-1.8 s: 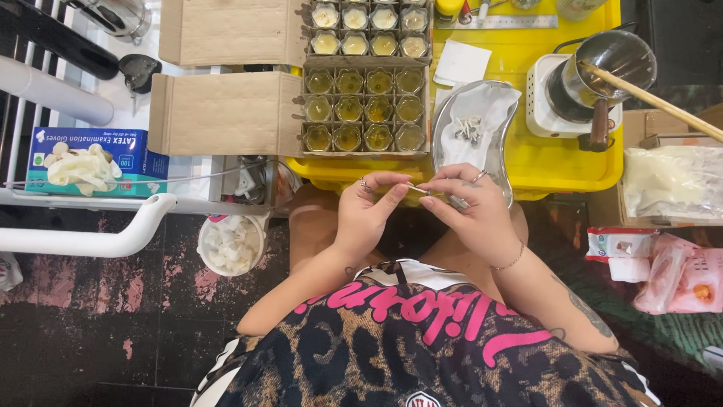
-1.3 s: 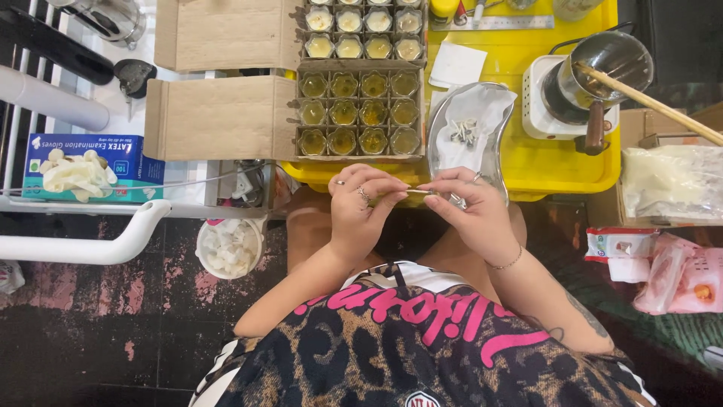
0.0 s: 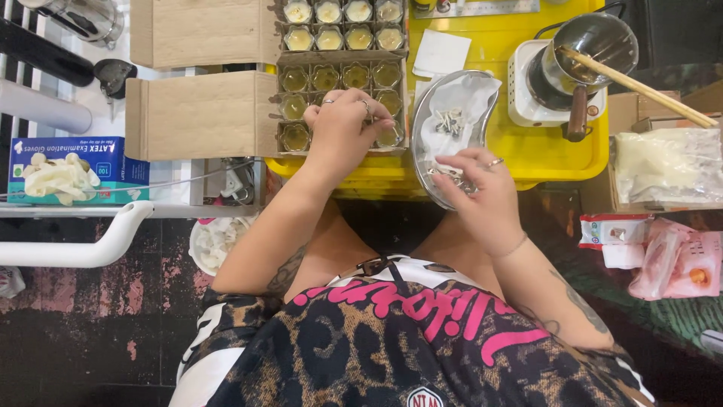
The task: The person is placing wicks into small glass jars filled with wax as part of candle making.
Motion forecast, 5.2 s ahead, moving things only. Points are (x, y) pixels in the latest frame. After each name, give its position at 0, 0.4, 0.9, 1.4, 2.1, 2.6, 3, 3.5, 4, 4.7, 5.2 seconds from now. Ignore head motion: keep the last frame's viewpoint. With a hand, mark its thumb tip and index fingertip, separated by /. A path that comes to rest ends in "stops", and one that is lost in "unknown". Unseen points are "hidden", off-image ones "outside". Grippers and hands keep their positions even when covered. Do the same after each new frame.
short white candle wick with metal tab: (390, 125) (400, 135) (400, 142) (400, 142) (402, 145) (389, 130) (393, 131) (402, 141) (399, 144) (401, 145) (389, 132)
right hand: (437, 181)/(437, 163) (401, 156)/(410, 138) (401, 157)/(407, 144) (400, 158)/(403, 143) (402, 158)/(401, 144) (449, 150)/(443, 140) (438, 157)/(441, 140) (399, 156)/(405, 143) (399, 158)/(405, 148) (399, 157)/(405, 151) (413, 163)/(423, 138)

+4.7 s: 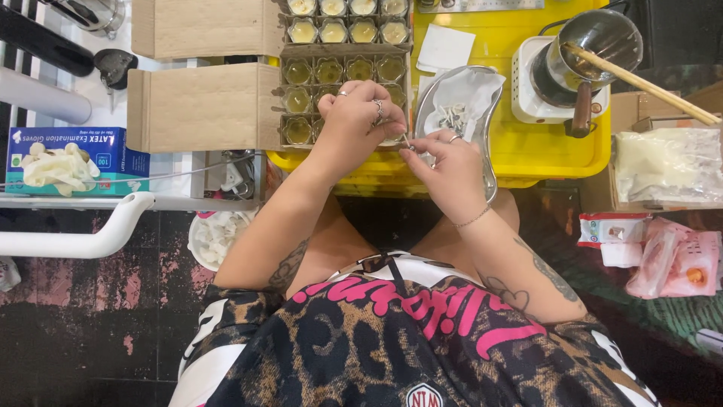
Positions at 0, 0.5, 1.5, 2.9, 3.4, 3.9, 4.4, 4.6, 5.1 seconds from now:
short white candle wick with metal tab: (407, 141) (395, 128) stops
left hand: (400, 132)/(397, 126) (390, 118)/(389, 112) (392, 127)/(392, 127) (393, 131)/(391, 128) (385, 123)/(382, 116) (372, 156)/(366, 149) (374, 166)/(368, 156) (375, 168)/(369, 158) (389, 166)/(385, 154)
right hand: (405, 153)/(410, 147) (418, 159)/(430, 134) (448, 170)/(455, 153) (449, 172)/(455, 156) (465, 156)/(471, 139) (458, 140)/(467, 125) (453, 134)/(464, 129) (457, 134)/(464, 129) (461, 125)/(470, 117)

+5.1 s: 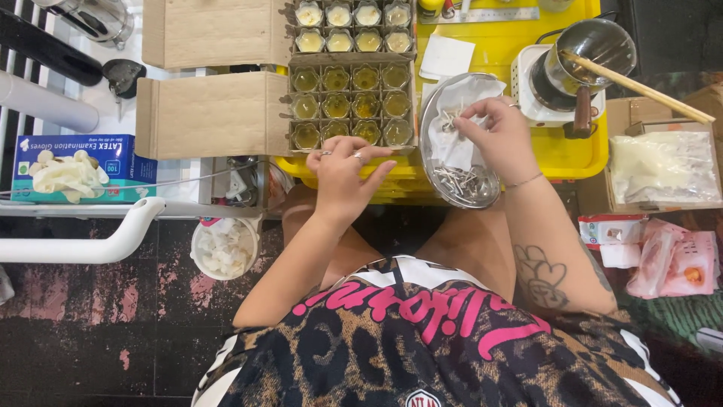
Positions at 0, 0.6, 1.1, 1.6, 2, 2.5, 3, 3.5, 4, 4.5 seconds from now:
short white candle wick with metal tab: (458, 116) (450, 148) (446, 148) (442, 150) (440, 153) (441, 155) (438, 159) (434, 154) (397, 100) (397, 101)
left hand: (390, 165)/(386, 154) (448, 159)/(441, 150) (439, 150)/(439, 148) (436, 155)/(430, 145) (435, 156)/(428, 150) (433, 156)/(427, 153) (429, 159)/(427, 158) (424, 151)/(421, 149) (393, 100)/(390, 101) (391, 97)/(386, 95)
right hand: (458, 127)/(467, 120) (443, 169)/(448, 161) (442, 172)/(443, 154) (443, 167)/(450, 152) (440, 167)/(448, 155) (442, 169)/(449, 155) (443, 166)/(450, 153) (438, 169)/(451, 143) (449, 174)/(469, 143) (452, 175)/(466, 147)

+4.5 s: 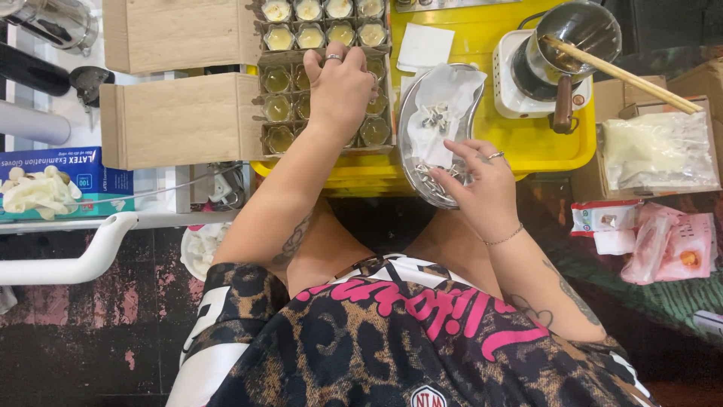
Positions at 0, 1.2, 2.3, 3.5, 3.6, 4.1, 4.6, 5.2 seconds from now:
short white candle wick with metal tab: (375, 98) (374, 100) (363, 107) stops
short white candle wick with metal tab: hidden hidden hidden hidden hidden (439, 108) (406, 163) (405, 168)
left hand: (369, 94)/(364, 92) (367, 98)/(365, 97) (361, 150)/(355, 139) (355, 182)/(351, 170) (355, 183)/(351, 171) (364, 181)/(362, 172) (399, 161)/(395, 159) (397, 164)/(394, 162)
right hand: (433, 175)/(446, 146) (434, 176)/(447, 146) (442, 144)/(448, 133) (441, 120)/(444, 112) (441, 122)/(444, 114) (444, 115)/(447, 111) (415, 178)/(414, 174) (411, 182)/(412, 167)

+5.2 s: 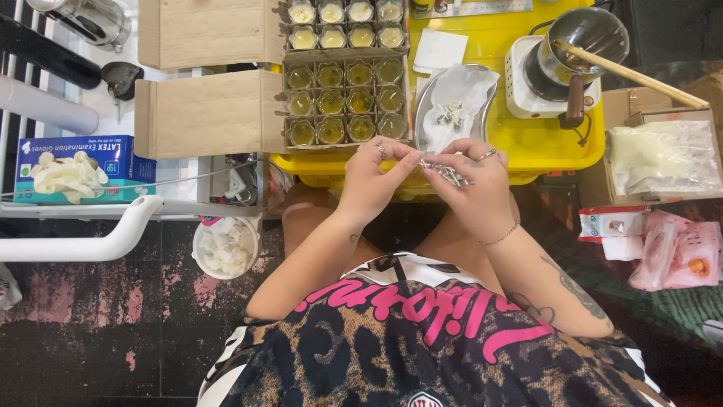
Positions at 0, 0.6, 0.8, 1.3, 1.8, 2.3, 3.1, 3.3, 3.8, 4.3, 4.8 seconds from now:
short white candle wick with metal tab: (424, 162) (421, 165) (421, 169) (417, 176) (361, 133) (355, 128) stops
left hand: (416, 157)/(413, 156) (411, 161)/(406, 158) (407, 166)/(404, 162) (403, 173)/(399, 172) (355, 130)/(354, 132) (351, 127)/(346, 131) stops
right hand: (429, 175)/(431, 160) (430, 179)/(431, 162) (427, 181)/(431, 164) (425, 187)/(426, 169) (428, 188)/(445, 151) (434, 187)/(447, 158) (438, 186)/(449, 161) stops

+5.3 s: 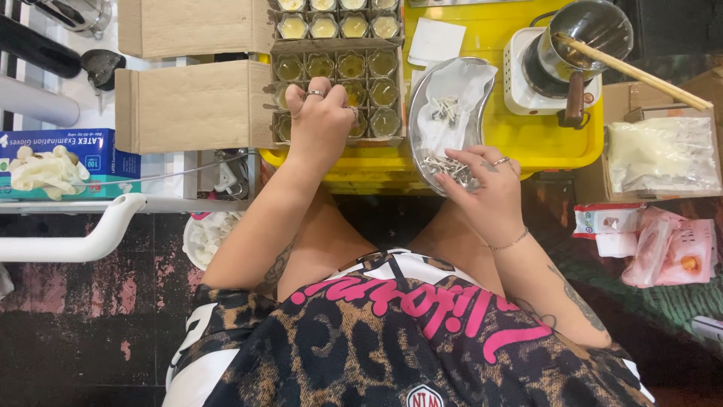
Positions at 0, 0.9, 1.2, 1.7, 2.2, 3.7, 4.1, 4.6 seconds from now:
left hand: (346, 114)/(342, 122) (345, 114)/(343, 122) (346, 109)/(343, 120) (342, 111)/(342, 120) (343, 113)/(341, 122) (359, 162)/(358, 159) (375, 171)/(371, 167) (435, 188)/(436, 161)
right hand: (439, 180)/(449, 156) (439, 180)/(449, 157) (438, 181)/(448, 158) (438, 181)/(448, 158) (440, 179)/(448, 157) (453, 121)/(459, 108) (455, 124)/(461, 118) (453, 124)/(457, 118)

